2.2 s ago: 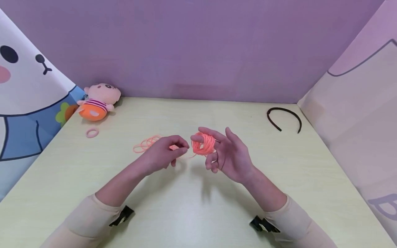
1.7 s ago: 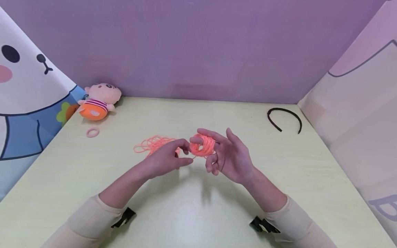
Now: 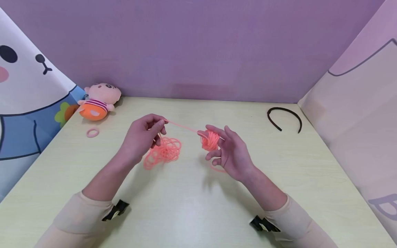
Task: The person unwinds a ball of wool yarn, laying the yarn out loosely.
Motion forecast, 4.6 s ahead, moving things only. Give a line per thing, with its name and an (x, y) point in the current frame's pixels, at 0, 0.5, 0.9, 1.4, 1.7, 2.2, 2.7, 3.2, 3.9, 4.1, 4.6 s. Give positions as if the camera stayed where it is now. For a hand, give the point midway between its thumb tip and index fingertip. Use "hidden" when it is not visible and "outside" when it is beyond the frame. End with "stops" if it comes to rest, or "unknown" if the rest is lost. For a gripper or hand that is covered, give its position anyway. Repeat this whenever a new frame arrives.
left hand: (164, 123) (158, 119) (182, 139) (197, 151) (196, 155) (186, 145) (170, 128) (156, 114) (144, 107) (142, 108) (186, 142)

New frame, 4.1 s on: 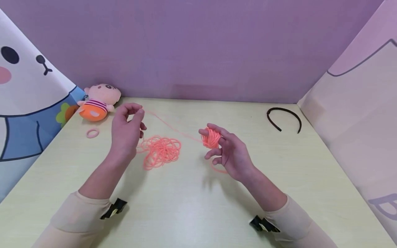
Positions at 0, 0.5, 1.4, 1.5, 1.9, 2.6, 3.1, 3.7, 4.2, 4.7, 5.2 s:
coral pink ball of yarn: (211, 138) (210, 141) (202, 147) (201, 147) (202, 147) (209, 141) (207, 143) (203, 145) stops
left hand: (141, 109) (185, 142) (185, 149) (181, 143) (172, 129) (161, 119) (169, 128) (195, 162) (186, 152) (173, 132) (163, 120)
right hand: (213, 129) (210, 130) (204, 135) (204, 135) (204, 134) (210, 129) (208, 130) (206, 133) (206, 133) (206, 132) (204, 135)

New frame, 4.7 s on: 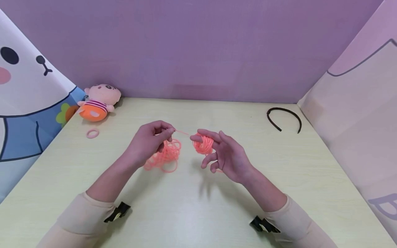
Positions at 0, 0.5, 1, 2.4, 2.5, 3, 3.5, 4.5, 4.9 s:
coral pink ball of yarn: (203, 145) (201, 146) (202, 145) (207, 141) (206, 142) (201, 146) (199, 147) (196, 149) (204, 141)
left hand: (173, 132) (164, 120) (160, 116) (168, 125) (177, 133) (193, 159) (181, 139) (181, 134) (171, 122)

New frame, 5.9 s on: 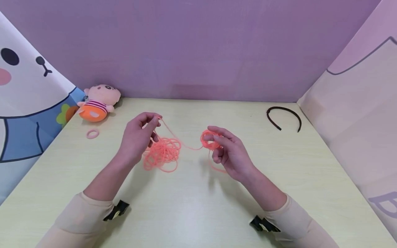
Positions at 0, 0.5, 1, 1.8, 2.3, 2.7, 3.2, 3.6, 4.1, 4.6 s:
coral pink ball of yarn: (210, 140) (205, 143) (202, 147) (201, 146) (206, 141) (209, 139) (209, 139) (205, 142) (202, 143) (201, 144)
left hand: (159, 118) (187, 147) (189, 155) (175, 129) (167, 122) (155, 115) (154, 116) (187, 145) (191, 158) (177, 137)

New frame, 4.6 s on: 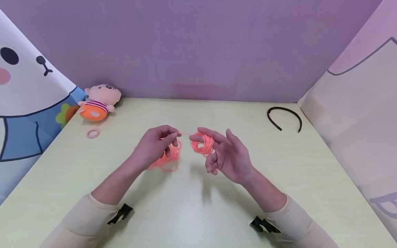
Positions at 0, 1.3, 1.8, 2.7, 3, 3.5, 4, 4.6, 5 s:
coral pink ball of yarn: (202, 144) (207, 138) (210, 137) (205, 139) (207, 137) (208, 138) (210, 140) (213, 140) (215, 140)
left hand: (178, 137) (168, 122) (155, 114) (194, 152) (188, 145) (173, 132) (166, 124) (152, 109) (146, 109)

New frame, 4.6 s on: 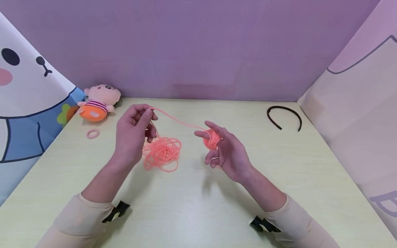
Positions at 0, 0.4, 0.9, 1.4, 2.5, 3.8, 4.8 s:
coral pink ball of yarn: (212, 140) (214, 139) (208, 143) stops
left hand: (151, 109) (145, 108) (188, 141) (197, 151) (157, 115) (172, 128) (183, 144)

